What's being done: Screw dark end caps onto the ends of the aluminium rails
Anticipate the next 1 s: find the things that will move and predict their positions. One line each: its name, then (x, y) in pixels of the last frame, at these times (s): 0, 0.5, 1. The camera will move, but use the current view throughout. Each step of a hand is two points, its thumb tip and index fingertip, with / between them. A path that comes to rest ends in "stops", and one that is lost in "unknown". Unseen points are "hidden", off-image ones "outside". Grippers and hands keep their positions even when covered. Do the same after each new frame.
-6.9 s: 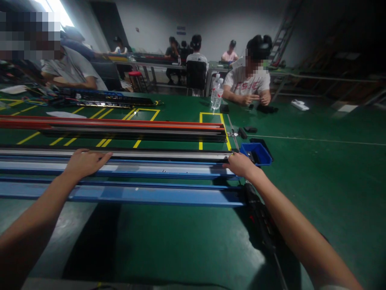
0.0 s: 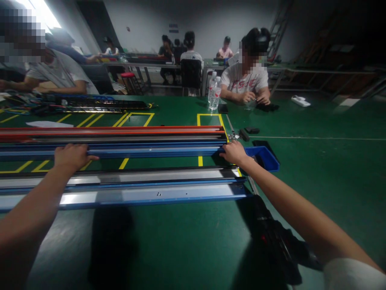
black-edged aluminium rail: (118, 176) (110, 181) (105, 182)
left hand: (100, 154)/(85, 151) (91, 175)/(90, 170) (90, 171)/(92, 171)
right hand: (221, 154)/(224, 147) (218, 169)/(220, 170) (218, 168)/(221, 170)

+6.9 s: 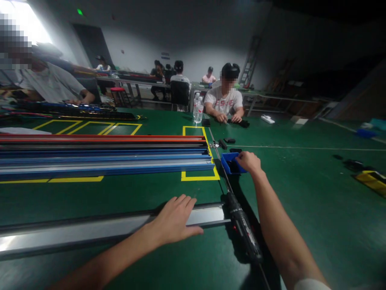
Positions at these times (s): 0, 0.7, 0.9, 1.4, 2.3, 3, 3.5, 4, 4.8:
black-edged aluminium rail: (109, 229) (72, 236) (72, 236) (80, 234) (76, 235) (74, 236) (81, 234) stops
dark plastic end cap: hidden hidden hidden (216, 181) (193, 195) (194, 198) (192, 197) stops
left hand: (203, 232)/(197, 202) (140, 244)/(151, 214) (146, 244)/(159, 214) (173, 238)/(178, 215) (174, 239)/(179, 214) (174, 237)/(180, 212) (174, 238)/(181, 213) (174, 238)/(188, 202) (177, 235)/(188, 198)
right hand: (236, 157)/(239, 156) (233, 162)/(236, 159) (231, 162)/(235, 158) (214, 179)/(214, 181) (196, 193)/(199, 195) (198, 212)/(191, 190) (198, 204)/(189, 190) (197, 205)/(187, 189) (194, 203)/(188, 193)

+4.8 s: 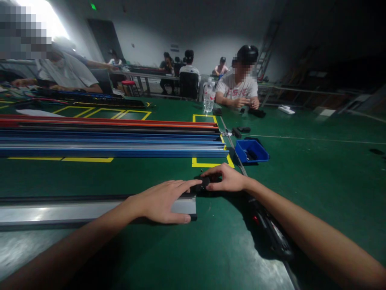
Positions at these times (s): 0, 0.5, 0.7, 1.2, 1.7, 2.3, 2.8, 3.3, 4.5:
black-edged aluminium rail: (89, 212) (99, 211) (97, 210) (96, 211) (101, 211) (80, 204) (83, 205) (92, 193) (74, 203)
dark plastic end cap: (203, 184) (203, 183) (205, 176) (208, 168) (208, 177) (198, 202) (209, 192) (206, 190) (186, 200)
left hand: (189, 221)/(201, 183) (190, 217)/(200, 180) (189, 218)/(198, 177) (184, 227)/(193, 197) (182, 221)/(187, 201) (176, 220)/(181, 200) (178, 221)/(182, 200) (178, 220)/(182, 201) (176, 217)/(179, 195)
right hand: (207, 189)/(200, 179) (207, 188)/(199, 176) (207, 182)/(200, 171) (213, 167)/(209, 170) (209, 180)/(204, 178) (202, 198)/(192, 201) (210, 188)/(201, 193) (209, 189)/(206, 188) (193, 207)/(194, 198)

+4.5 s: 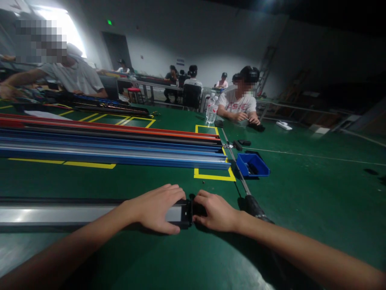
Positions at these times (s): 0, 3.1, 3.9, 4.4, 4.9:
black cordless drill: (261, 217) (286, 198) (245, 199) stops
left hand: (177, 231)/(181, 207) (192, 170)/(192, 170) (185, 169)/(184, 172) (188, 172)/(189, 175) (186, 174)/(187, 175)
right hand: (194, 220)/(195, 210) (268, 216)/(253, 195) (252, 221)/(235, 216) (253, 222)/(237, 216) (254, 220)/(240, 216)

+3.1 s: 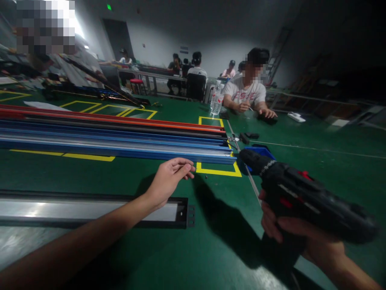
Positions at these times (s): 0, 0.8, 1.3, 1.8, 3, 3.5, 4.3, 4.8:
black-edged aluminium rail: (84, 210) (84, 210) (84, 210) (84, 210) (84, 210) (84, 210) (89, 211) (112, 201)
black cordless drill: (305, 200) (253, 198) (254, 197) (254, 196) (256, 193) (255, 192) (254, 190) (251, 189)
small dark screw: hidden (188, 172) (191, 172) (190, 171) (194, 164) (200, 160) (197, 164) (195, 160)
left hand: (194, 165)/(193, 165) (186, 164)/(185, 166) (189, 167)/(190, 170) (188, 169)/(189, 170) (181, 160)/(178, 147) unknown
right hand: (281, 220)/(262, 195) (260, 223)/(241, 216) (261, 223)/(243, 216) (262, 222)/(246, 217) (260, 215)/(245, 208) (259, 210)/(242, 201) (258, 210)/(241, 202) (255, 208)/(240, 201)

